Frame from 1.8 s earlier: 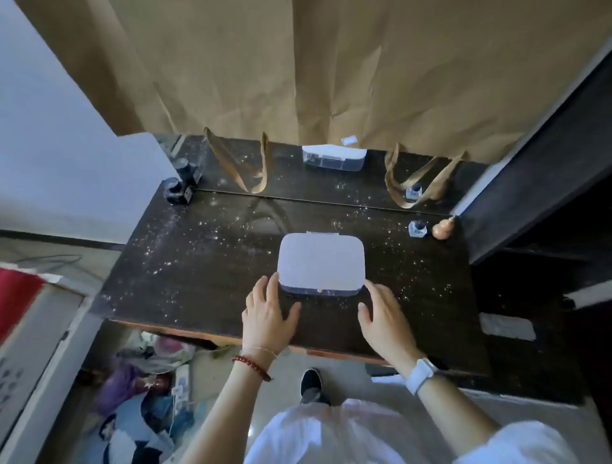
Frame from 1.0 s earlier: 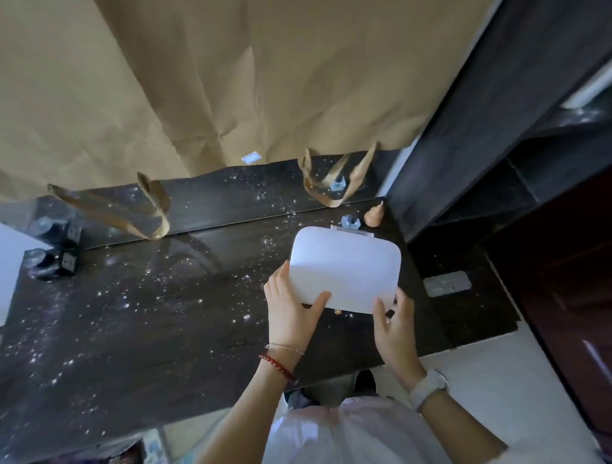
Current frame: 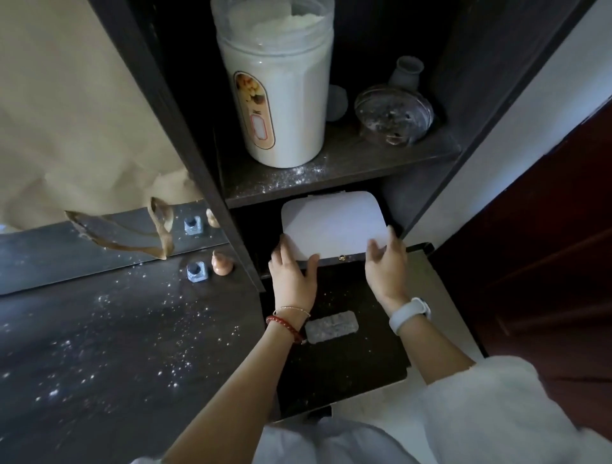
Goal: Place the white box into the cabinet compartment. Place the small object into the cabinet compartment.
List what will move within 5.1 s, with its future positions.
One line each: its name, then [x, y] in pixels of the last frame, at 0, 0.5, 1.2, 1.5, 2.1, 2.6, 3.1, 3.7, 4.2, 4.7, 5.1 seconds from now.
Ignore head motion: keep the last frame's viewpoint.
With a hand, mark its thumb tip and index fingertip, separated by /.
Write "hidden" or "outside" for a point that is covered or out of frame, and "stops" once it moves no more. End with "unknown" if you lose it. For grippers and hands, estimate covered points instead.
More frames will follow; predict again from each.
small clear plastic case: [331, 326] [331, 326] [321, 330] [324, 314] [274, 259] [269, 247] [269, 256] stops
small square glass bottle: [197, 272] [197, 272] [197, 272] [197, 272] [197, 272] [197, 272] [197, 272] [198, 271] [234, 322] [324, 240] [337, 216]
small tan gourd: [222, 263] [222, 263] [222, 263] [222, 263] [222, 263] [222, 263] [222, 263] [218, 282] [283, 321] [365, 219] [364, 207]
left hand: [316, 254]/[281, 234] [315, 306]/[295, 283] [281, 357]/[256, 327] [283, 359]/[258, 328] [286, 363]/[259, 330] [288, 365]/[260, 332] [207, 349]/[206, 335] [199, 281]/[189, 252] [243, 328]/[233, 309] [330, 248]/[321, 226] [341, 224]/[330, 197]
right hand: [371, 238]/[389, 223] [364, 293]/[373, 272] [338, 336]/[335, 314] [326, 333]/[338, 302] [271, 292]/[279, 263] [275, 281]/[281, 258] [230, 325]/[221, 301] [210, 284]/[214, 261] [274, 326]/[286, 296] [357, 225]/[375, 196] [357, 215]/[366, 194]

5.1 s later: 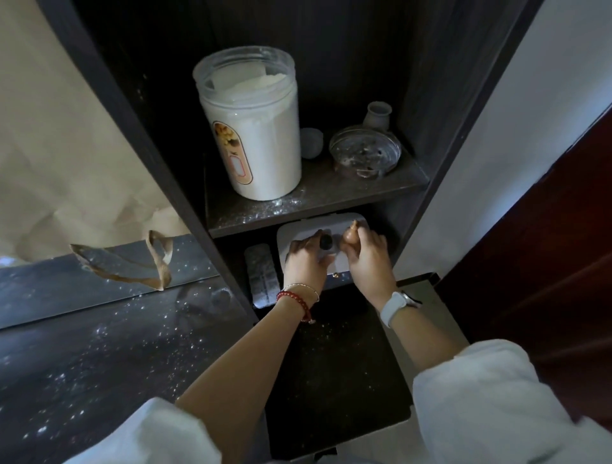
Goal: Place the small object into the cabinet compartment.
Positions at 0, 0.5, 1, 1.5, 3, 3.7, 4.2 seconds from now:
black ink bottle: hidden hidden outside outside outside outside [312, 364]
left hand: [330, 253]/[319, 227] [319, 290]/[302, 258] outside outside outside outside/[167, 458] [238, 351]/[225, 311]
right hand: [344, 244]/[353, 224] [346, 283]/[360, 257] [168, 455]/[172, 439] outside outside outside [294, 373]/[316, 331]

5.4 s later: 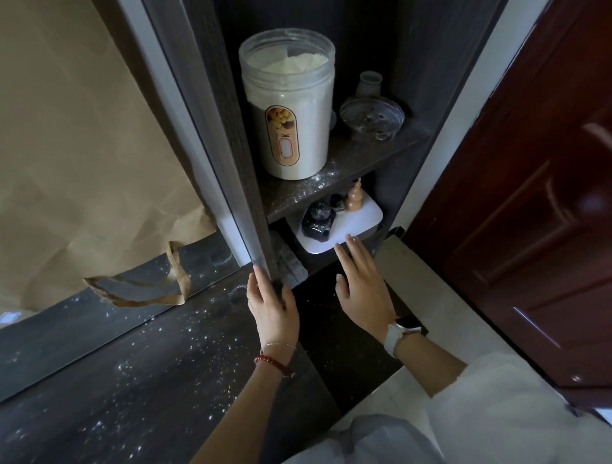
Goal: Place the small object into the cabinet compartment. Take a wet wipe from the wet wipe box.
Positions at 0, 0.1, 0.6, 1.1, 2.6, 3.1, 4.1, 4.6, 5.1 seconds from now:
left hand: [285, 285]/[255, 266] [301, 311]/[271, 291] [533, 456]/[524, 427] outside outside outside outside outside outside
right hand: [338, 274]/[337, 245] [356, 294]/[354, 269] outside outside outside outside outside outside outside

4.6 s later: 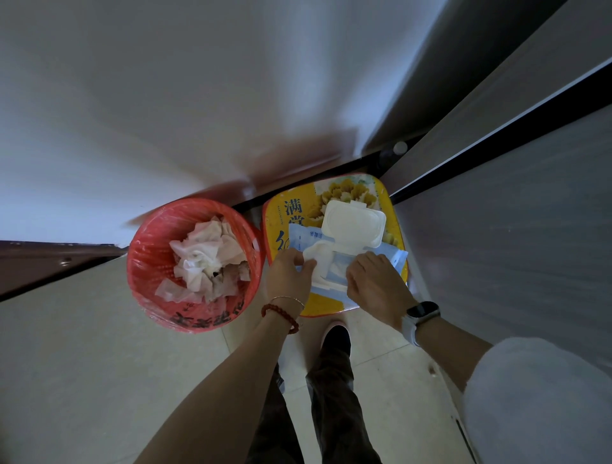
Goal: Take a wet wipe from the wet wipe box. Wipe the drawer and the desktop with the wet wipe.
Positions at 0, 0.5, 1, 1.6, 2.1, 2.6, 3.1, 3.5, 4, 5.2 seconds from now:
white wet wipe: hidden hidden [342, 259] [413, 262] hidden hidden hidden hidden outside outside
left hand: [311, 259]/[304, 265] [311, 258]/[304, 266] [311, 258]/[304, 266] [327, 240]/[334, 235] unknown
right hand: [355, 272]/[358, 279] [340, 272]/[345, 273] [346, 261]/[352, 264] [415, 213]/[410, 207] unknown

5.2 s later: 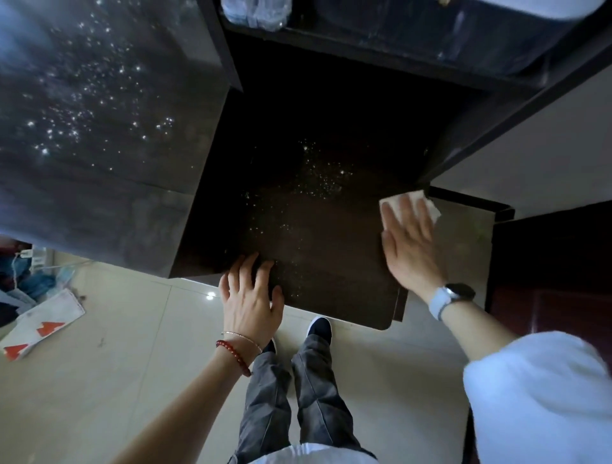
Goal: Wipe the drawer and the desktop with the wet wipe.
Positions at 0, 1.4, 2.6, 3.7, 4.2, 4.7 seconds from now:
white wet wipe: [409, 210] [378, 153] [274, 177] [268, 174] [252, 241] [353, 292]
left hand: [277, 285]/[266, 264] [255, 287]/[248, 265] [251, 291]/[246, 265] [214, 314]/[212, 284] [194, 312]/[195, 280] [205, 309]/[194, 271]
right hand: [385, 229]/[387, 202] [345, 164]/[357, 137] [250, 201]/[249, 176] [261, 198]/[258, 168] [240, 276]/[238, 245] [324, 314]/[334, 281]

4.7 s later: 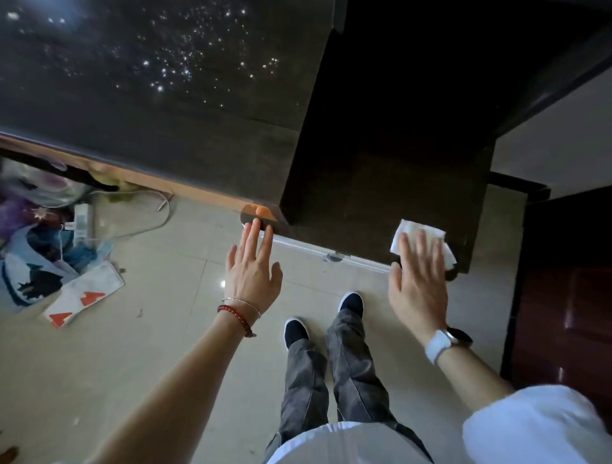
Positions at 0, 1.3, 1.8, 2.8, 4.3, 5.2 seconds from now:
white wet wipe: [422, 244] [448, 236] [383, 221] [400, 67] [366, 213] [242, 73]
left hand: [278, 258]/[268, 223] [321, 276]/[328, 250] [335, 223]/[326, 208] [340, 211]/[331, 191] [295, 271]/[298, 255] [90, 84]/[96, 41]
right hand: [393, 264]/[401, 235] [414, 251]/[427, 226] [374, 252]/[361, 227] [376, 89]/[374, 60] [377, 225]/[359, 195] [190, 90]/[234, 76]

